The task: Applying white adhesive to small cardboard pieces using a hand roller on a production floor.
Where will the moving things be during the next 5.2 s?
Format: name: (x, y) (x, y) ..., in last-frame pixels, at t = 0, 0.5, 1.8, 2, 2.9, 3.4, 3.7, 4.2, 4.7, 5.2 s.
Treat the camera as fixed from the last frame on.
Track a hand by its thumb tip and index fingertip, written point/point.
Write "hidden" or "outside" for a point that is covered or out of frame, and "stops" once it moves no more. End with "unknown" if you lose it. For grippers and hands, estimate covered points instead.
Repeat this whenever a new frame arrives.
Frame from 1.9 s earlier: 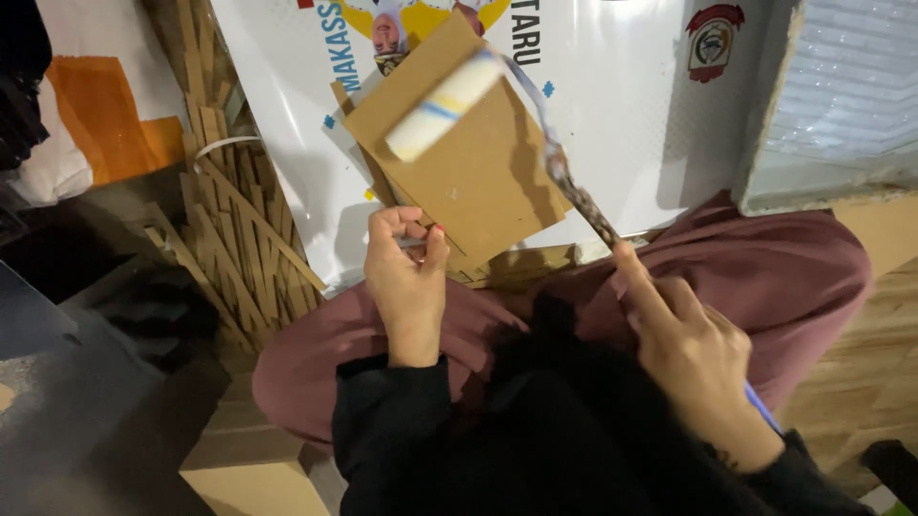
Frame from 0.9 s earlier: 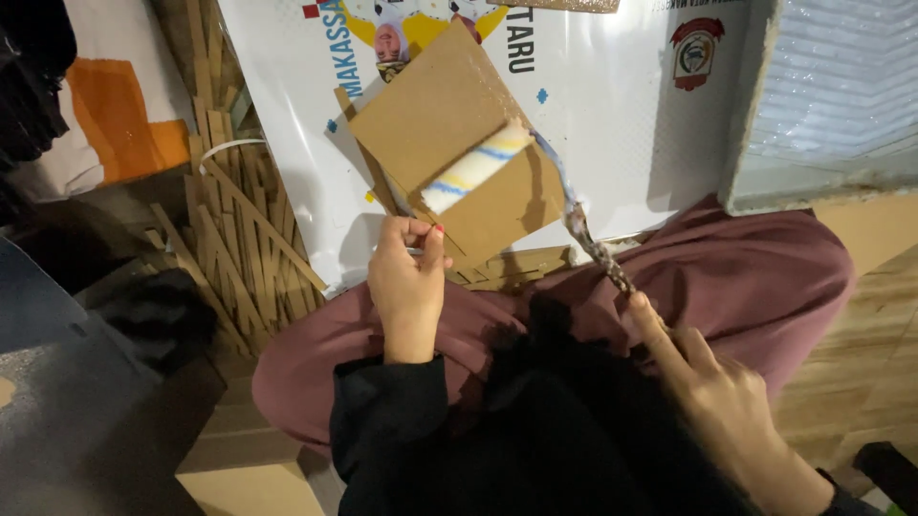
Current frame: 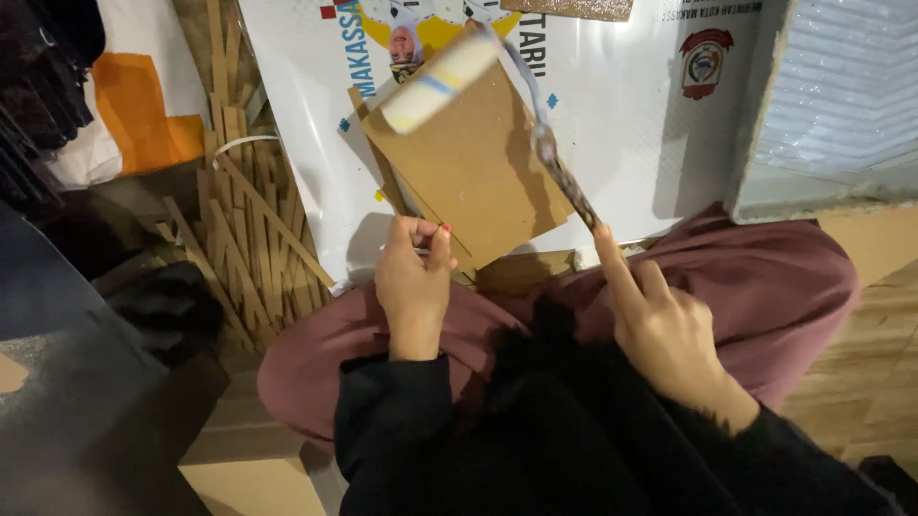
paint roller with blue handle: (567, 182) (604, 229) (587, 233) (592, 243) (643, 304) (618, 227) (636, 250) (646, 260) (661, 277) (604, 187)
left hand: (443, 236)/(433, 237) (442, 231)/(432, 241) (370, 195)/(330, 167) (375, 168)/(343, 149) (376, 142)/(354, 129) (393, 119)/(388, 112) (395, 106)/(385, 101) stops
right hand: (630, 288)/(610, 230) (676, 345)/(654, 270) (654, 315)/(622, 265) (665, 328)/(625, 280) (706, 403)/(677, 345) (678, 321)/(647, 265) (676, 358)/(675, 290) (679, 371)/(683, 305) (696, 382)/(697, 315) (667, 284)/(637, 227)

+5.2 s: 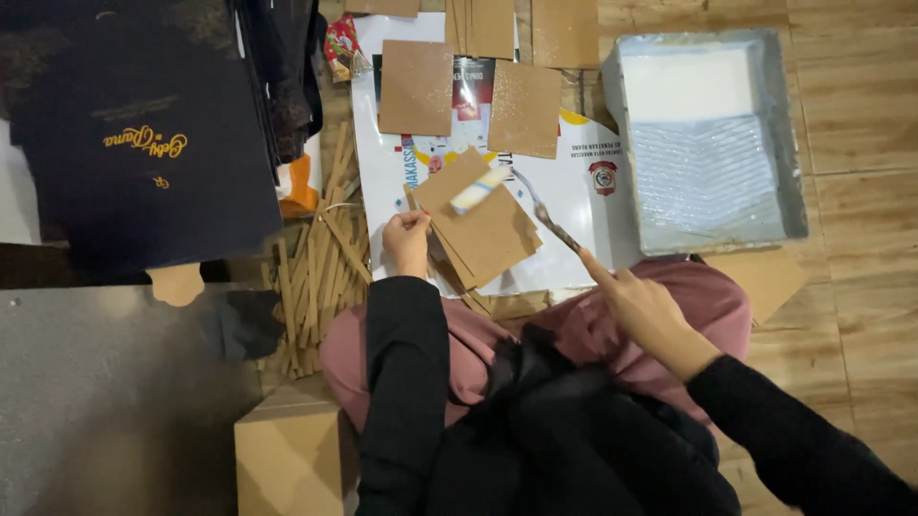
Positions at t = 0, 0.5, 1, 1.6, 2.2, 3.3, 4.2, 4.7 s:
paint roller with blue handle: (561, 234) (526, 199) (573, 258) (780, 254) (768, 257) (779, 269) stops
brown cardboard rectangle: (475, 215) (473, 216) (476, 219) (476, 219) (470, 220) (512, 245) (524, 244) (591, 197)
small stack of brown cardboard pieces: (460, 268) (460, 268) (460, 268) (460, 268) (460, 268) (460, 268) (460, 268) (481, 233)
left hand: (424, 216)/(420, 215) (424, 216)/(419, 215) (426, 216)/(420, 215) (421, 217)/(415, 212) (417, 216)/(412, 208) (458, 221)/(456, 215) (468, 224)/(467, 215) (461, 229)/(450, 212)
right hand: (616, 293)/(585, 252) (578, 249)/(549, 213) (632, 319)/(595, 274) (810, 317)/(820, 276) (799, 288)/(823, 263) (573, 283)/(564, 278) (578, 277)/(570, 274) (617, 256)/(612, 253)

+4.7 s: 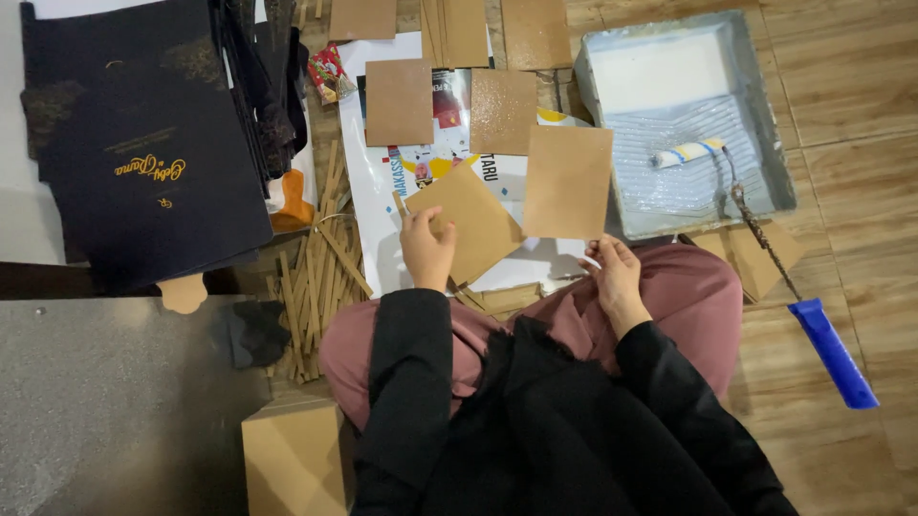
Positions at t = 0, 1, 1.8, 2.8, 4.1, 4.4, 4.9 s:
paint roller with blue handle: (759, 234) (759, 234) (759, 234) (759, 234) (750, 222) (749, 217) (727, 142)
brown cardboard rectangle: (567, 182) (541, 203) stops
small stack of brown cardboard pieces: (465, 222) (471, 213) (455, 208) (436, 215) (438, 209) (441, 204) (439, 199)
left hand: (452, 227)/(441, 211) (454, 227)/(417, 236) (456, 229)/(445, 243) (455, 235)/(435, 250) (441, 230)/(406, 234) (434, 244)/(427, 234) (438, 230)/(407, 235)
right hand: (604, 240)/(599, 238) (570, 250)/(570, 227) (468, 208)/(494, 204) (454, 225)/(473, 199) (732, 253)/(765, 232) (768, 255)/(772, 243) (752, 180)/(730, 152)

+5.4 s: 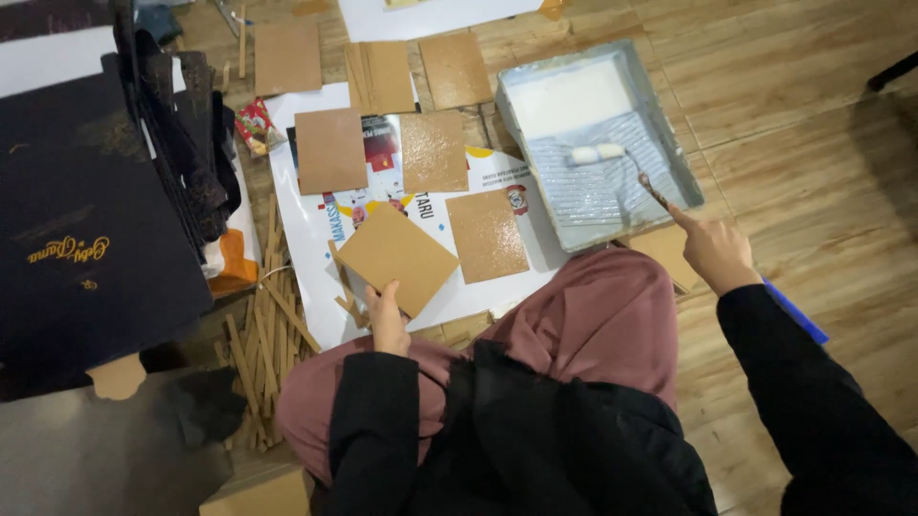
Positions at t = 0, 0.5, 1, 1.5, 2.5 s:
paint roller with blue handle: (666, 206) (709, 259) (680, 173) (714, 211) (702, 217)
left hand: (396, 270)/(365, 278) (391, 291)/(382, 285) (394, 293)/(388, 283) (392, 293)/(382, 285) (393, 294)/(375, 288)
right hand: (699, 235)/(671, 209) (756, 299)/(724, 258) (698, 199)/(683, 176) (756, 251)/(723, 215) (741, 255)/(711, 221)

